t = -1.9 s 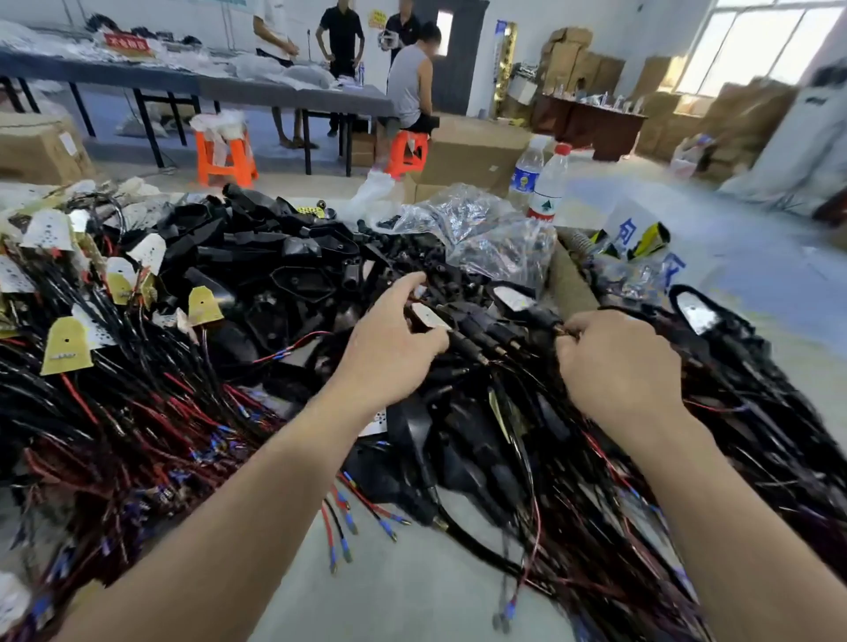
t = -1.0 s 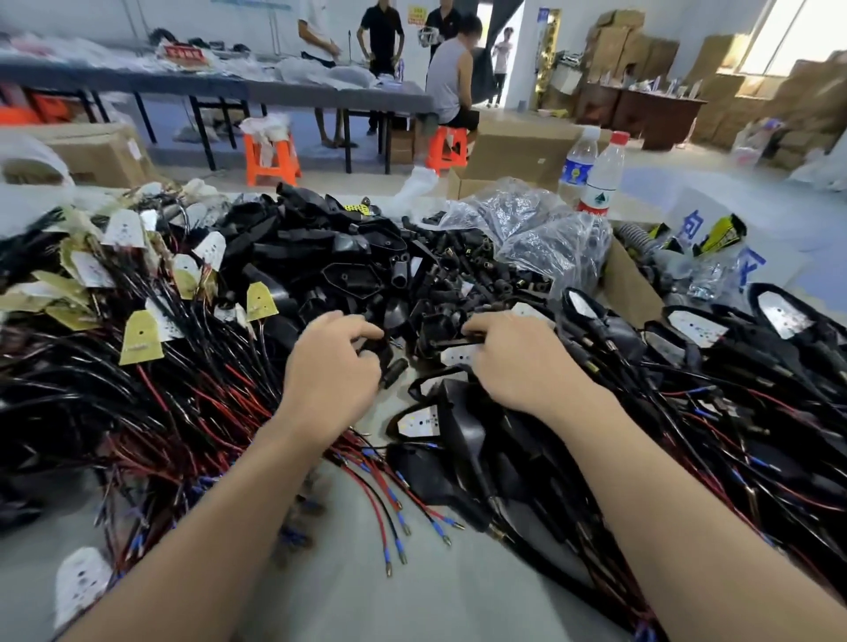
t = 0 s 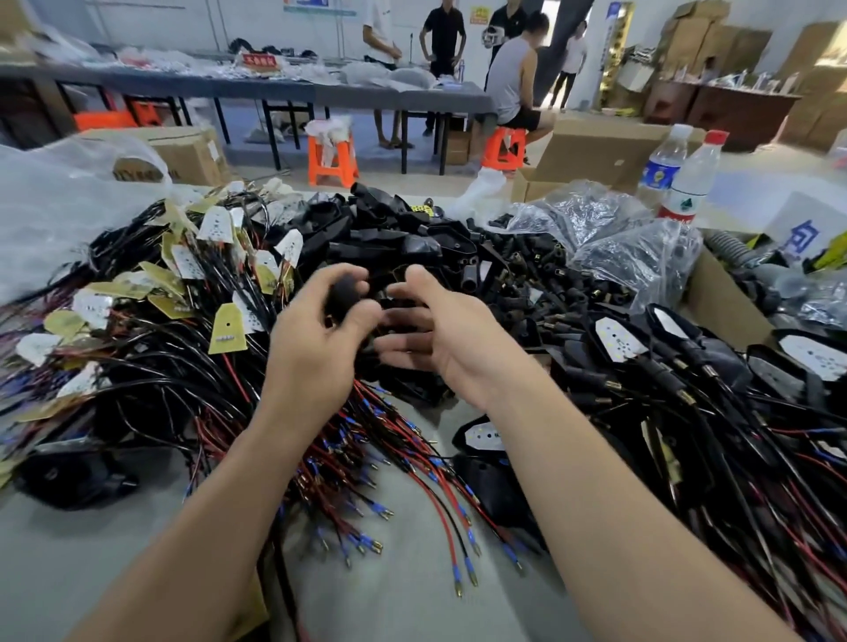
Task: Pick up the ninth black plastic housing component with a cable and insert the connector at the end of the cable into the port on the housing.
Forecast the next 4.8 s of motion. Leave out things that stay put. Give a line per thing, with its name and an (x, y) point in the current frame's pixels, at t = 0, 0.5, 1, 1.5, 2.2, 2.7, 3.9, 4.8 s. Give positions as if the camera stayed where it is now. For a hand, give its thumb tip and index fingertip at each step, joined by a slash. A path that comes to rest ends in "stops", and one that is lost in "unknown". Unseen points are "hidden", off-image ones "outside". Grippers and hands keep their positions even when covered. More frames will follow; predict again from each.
black plastic lamp housing: (344, 297) (281, 337) (368, 369) (390, 427) (362, 358) (368, 365) (382, 349) (379, 356)
black cable with LED board and red leads: hidden (360, 353) (464, 328) (455, 340) (405, 308) (459, 307) (477, 299) (481, 310)
left hand: (369, 301)/(372, 279) (256, 306)/(287, 297) (372, 341)/(390, 337) (433, 433)/(471, 396) (392, 385)/(396, 361) (389, 390)/(394, 372) (401, 366)/(391, 322) (377, 338)/(398, 323)
right hand: (398, 277)/(380, 301) (352, 359)/(352, 373) (458, 296)/(439, 295) (457, 302)/(440, 291) (392, 358)/(378, 345) (410, 348)/(405, 344) (429, 323)/(415, 328) (423, 339)/(413, 347)

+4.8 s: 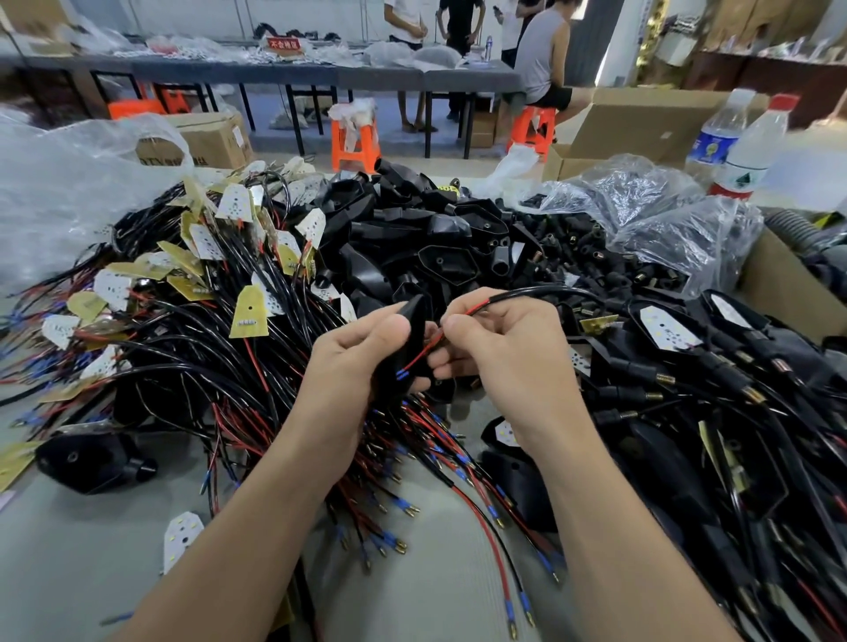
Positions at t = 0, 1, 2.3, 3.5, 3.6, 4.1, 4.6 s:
black plastic lamp housing: (404, 342) (406, 316) (465, 276) (442, 310) (460, 318) (449, 325) (444, 308)
black cable with LED board and red leads: (519, 293) (490, 315) (461, 254) (452, 295) (460, 297) (484, 310) (461, 275)
left hand: (402, 322)/(425, 306) (408, 321)/(413, 286) (382, 362)/(387, 362) (447, 363)/(456, 410) (445, 368)/(457, 408) (421, 361)/(437, 341) (442, 339)/(454, 357)
right hand: (452, 323)/(442, 332) (402, 358)/(408, 369) (473, 278)/(503, 246) (459, 333)/(446, 282) (454, 326)/(440, 285) (486, 281)/(477, 278) (454, 255)/(404, 269)

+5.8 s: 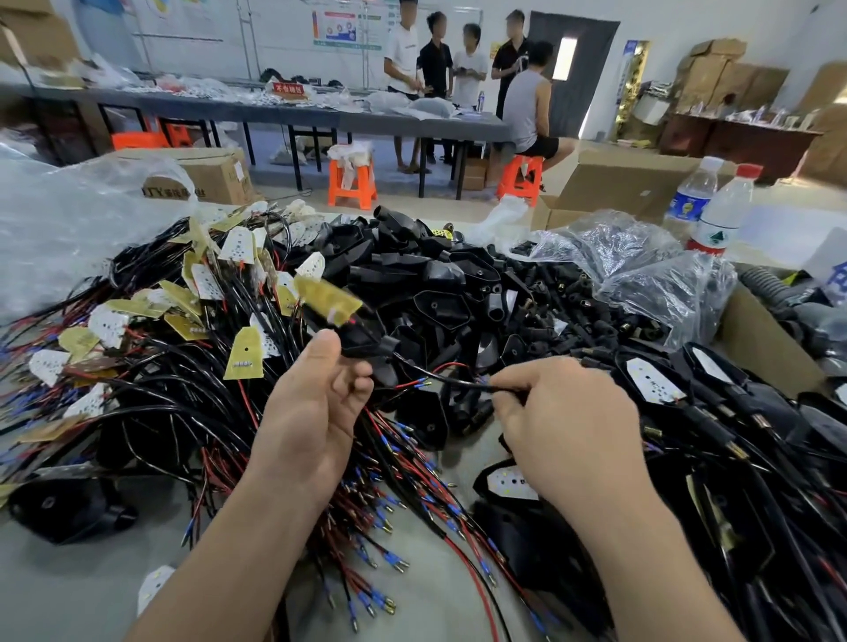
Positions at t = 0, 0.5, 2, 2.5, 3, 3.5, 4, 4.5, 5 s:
black plastic lamp housing: (355, 339) (369, 347) (364, 365) (403, 383) (460, 491) (492, 567) (520, 600) (505, 611) (516, 624)
black cable with LED board and red leads: (450, 381) (474, 411) (495, 432) (471, 294) (405, 369) (421, 437) (387, 439) (386, 481) (385, 506)
left hand: (328, 331)/(345, 348) (368, 342)/(384, 365) (363, 367)/(383, 363) (419, 414)/(385, 400) (477, 473)/(444, 500) (386, 367)/(404, 371) (352, 356)/(366, 358) (414, 390)/(419, 390) (412, 395)/(411, 404)
right hand: (494, 386)/(481, 377) (424, 388)/(422, 349) (440, 393)/(428, 396) (463, 300)/(436, 285) (416, 375)/(381, 377) (439, 454)/(410, 463) (425, 514)/(390, 521) (423, 384)/(410, 383) (480, 409)/(467, 389)

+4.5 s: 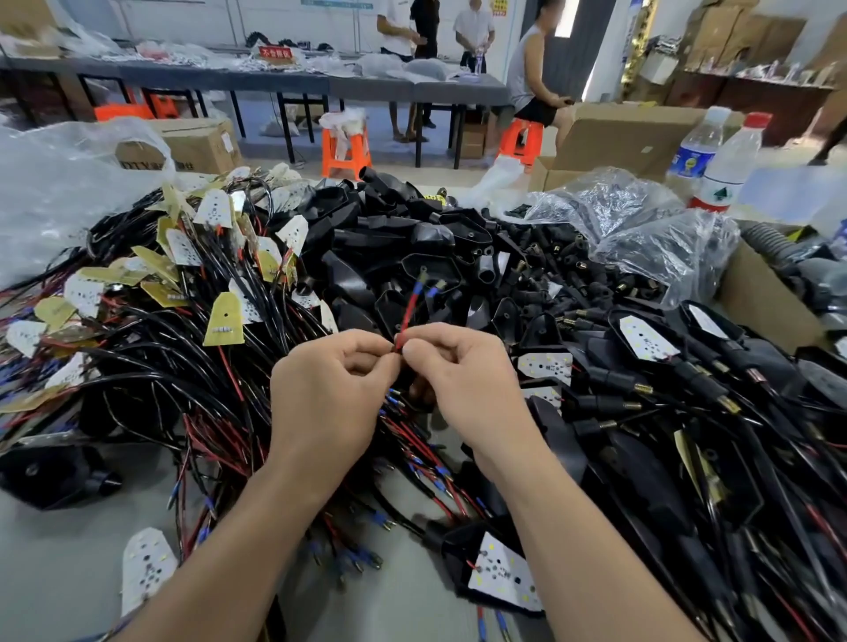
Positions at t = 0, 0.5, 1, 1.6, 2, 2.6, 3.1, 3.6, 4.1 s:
black plastic lamp housing: (490, 565) (500, 577) (497, 575) (508, 586) (505, 594) (506, 592) (500, 593) (494, 594) (490, 598)
black cable with LED board and red leads: (371, 443) (371, 468) (362, 471) (356, 489) (351, 491) (353, 486) (357, 484) (384, 468) (387, 456)
black cylindrical stem connector: hidden hidden (459, 356) (436, 339) (438, 341) (454, 332) (426, 346) (451, 325) (429, 341)
left hand: (399, 353)/(403, 352) (397, 359)/(396, 367) (366, 372)/(384, 356) (373, 379)/(389, 373) (396, 358)/(410, 354) (397, 359)/(416, 356) (394, 354)/(403, 338) (398, 366)/(393, 347) (402, 364)/(407, 363)
right hand: (408, 347)/(394, 346) (468, 372)/(456, 353) (461, 362)/(445, 351) (451, 334)/(441, 316) (457, 343)/(440, 323) (474, 331)/(462, 314) (444, 345)/(431, 327) (463, 328)/(458, 307) (452, 320)/(431, 324)

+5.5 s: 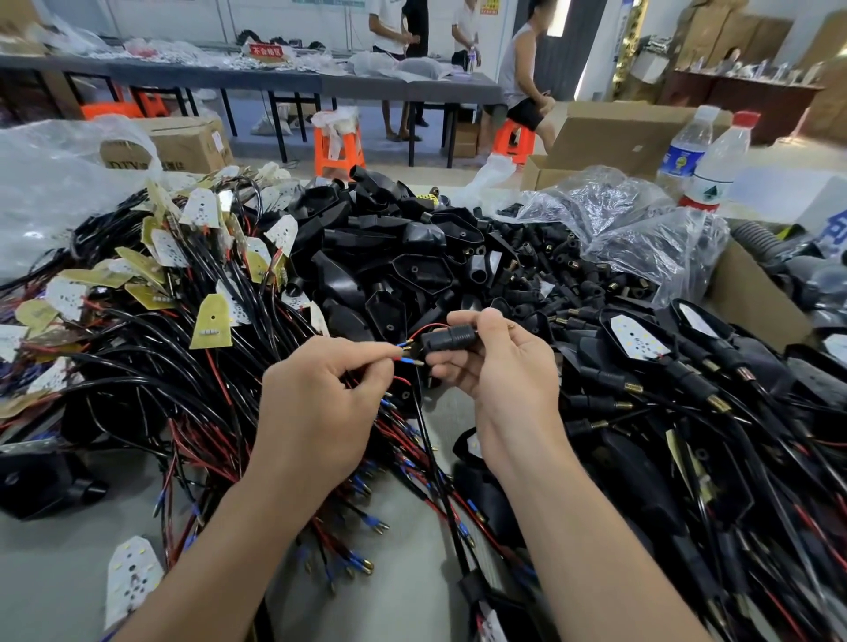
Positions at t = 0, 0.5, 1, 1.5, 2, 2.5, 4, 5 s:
black plastic lamp housing: (492, 616) (496, 615) (493, 616) (494, 624) (494, 625) (490, 621) (404, 586) (386, 462)
black cable with LED board and red leads: (426, 443) (418, 445) (415, 444) (415, 449) (417, 451) (418, 446) (384, 417) (485, 306)
black cylindrical stem connector: (449, 339) (438, 342) (432, 349) (435, 348) (428, 347) (423, 350) (411, 348) (451, 336)
left hand: (384, 359)/(405, 344) (388, 352)/(403, 348) (401, 361)/(407, 360) (407, 369)/(415, 358) (402, 358)/(404, 347) (411, 373)/(388, 315) (392, 359)/(421, 376) (431, 373)/(444, 372)
right hand: (490, 309)/(450, 321) (469, 314)/(437, 328) (458, 322)/(427, 337) (462, 320)/(433, 330) (457, 317)/(440, 310) (445, 314)/(422, 329) (458, 310)/(443, 304) (472, 319)/(463, 314)

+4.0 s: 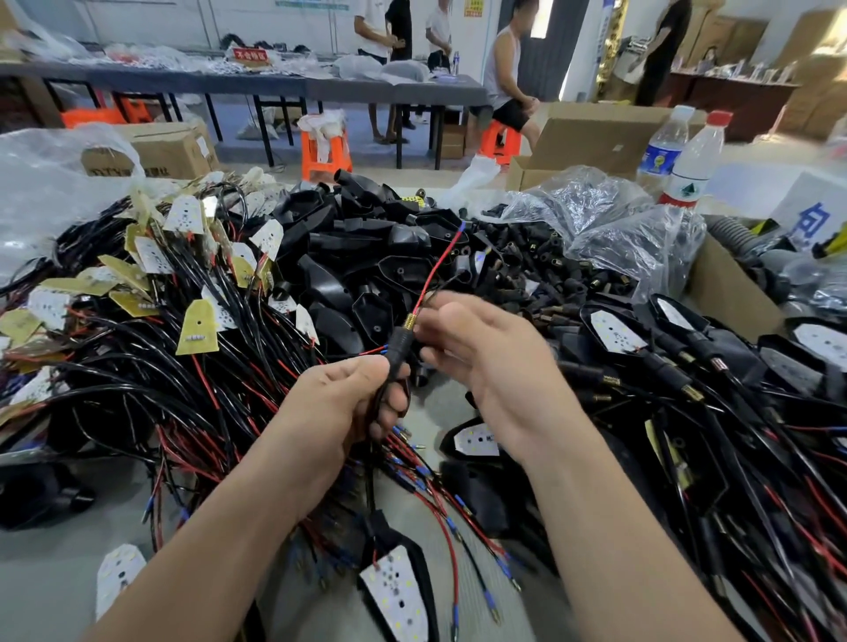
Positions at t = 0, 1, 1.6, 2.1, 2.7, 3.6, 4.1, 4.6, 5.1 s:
black plastic lamp housing: (396, 582) (375, 461) (382, 396) (382, 398) (380, 407) (392, 379) (399, 378) (386, 371) (374, 373)
black cable with LED board and red leads: (373, 417) (469, 305) (507, 299) (507, 301) (506, 306) (521, 305) (524, 305) (513, 302) (504, 310)
black cylindrical stem connector: (398, 348) (436, 336) (440, 332) (436, 347) (440, 353) (454, 324) (452, 318) (445, 333) (433, 343)
left hand: (380, 360)/(409, 376) (417, 372)/(431, 371) (398, 385)/(407, 385) (401, 393)/(418, 387) (397, 394)/(413, 382) (377, 357)/(369, 362) (382, 358)/(411, 374) (363, 348)/(379, 336) (350, 339)/(352, 335)
right hand: (443, 310)/(428, 305) (457, 318)/(448, 313) (457, 322)/(435, 317) (447, 313)/(437, 345) (452, 331)/(443, 339) (472, 303)/(464, 314) (475, 303)/(466, 304) (462, 311)/(459, 318) (437, 313)/(446, 334)

